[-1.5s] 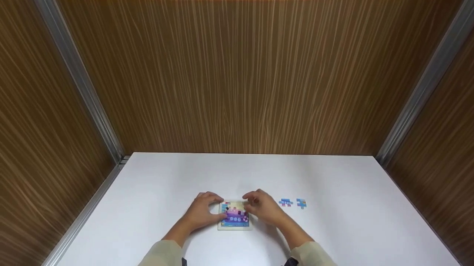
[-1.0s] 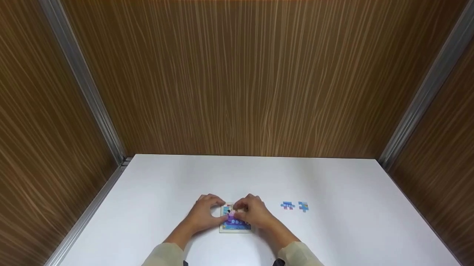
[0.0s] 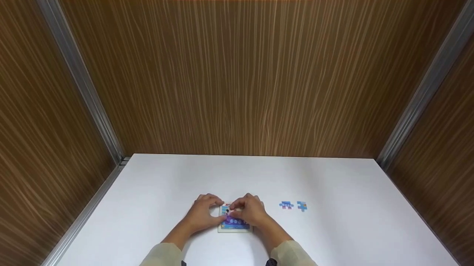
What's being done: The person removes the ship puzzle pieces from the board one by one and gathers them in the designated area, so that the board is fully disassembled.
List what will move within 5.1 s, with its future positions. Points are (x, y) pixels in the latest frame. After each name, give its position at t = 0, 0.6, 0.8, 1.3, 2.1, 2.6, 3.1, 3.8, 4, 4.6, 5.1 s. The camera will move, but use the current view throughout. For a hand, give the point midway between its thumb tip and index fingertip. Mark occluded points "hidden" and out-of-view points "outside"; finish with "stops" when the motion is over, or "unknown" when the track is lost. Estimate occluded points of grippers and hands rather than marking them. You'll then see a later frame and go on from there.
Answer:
light blue corner puzzle piece with dark spot: (226, 209) (226, 209) (226, 209) (226, 208) (226, 208) (226, 208) (228, 206) (230, 205) (230, 205) (240, 204) (255, 205)
right hand: (235, 210) (234, 207) (234, 207) (234, 206) (234, 206) (234, 205) (236, 204) (238, 203) (238, 203) (247, 202) (262, 202)

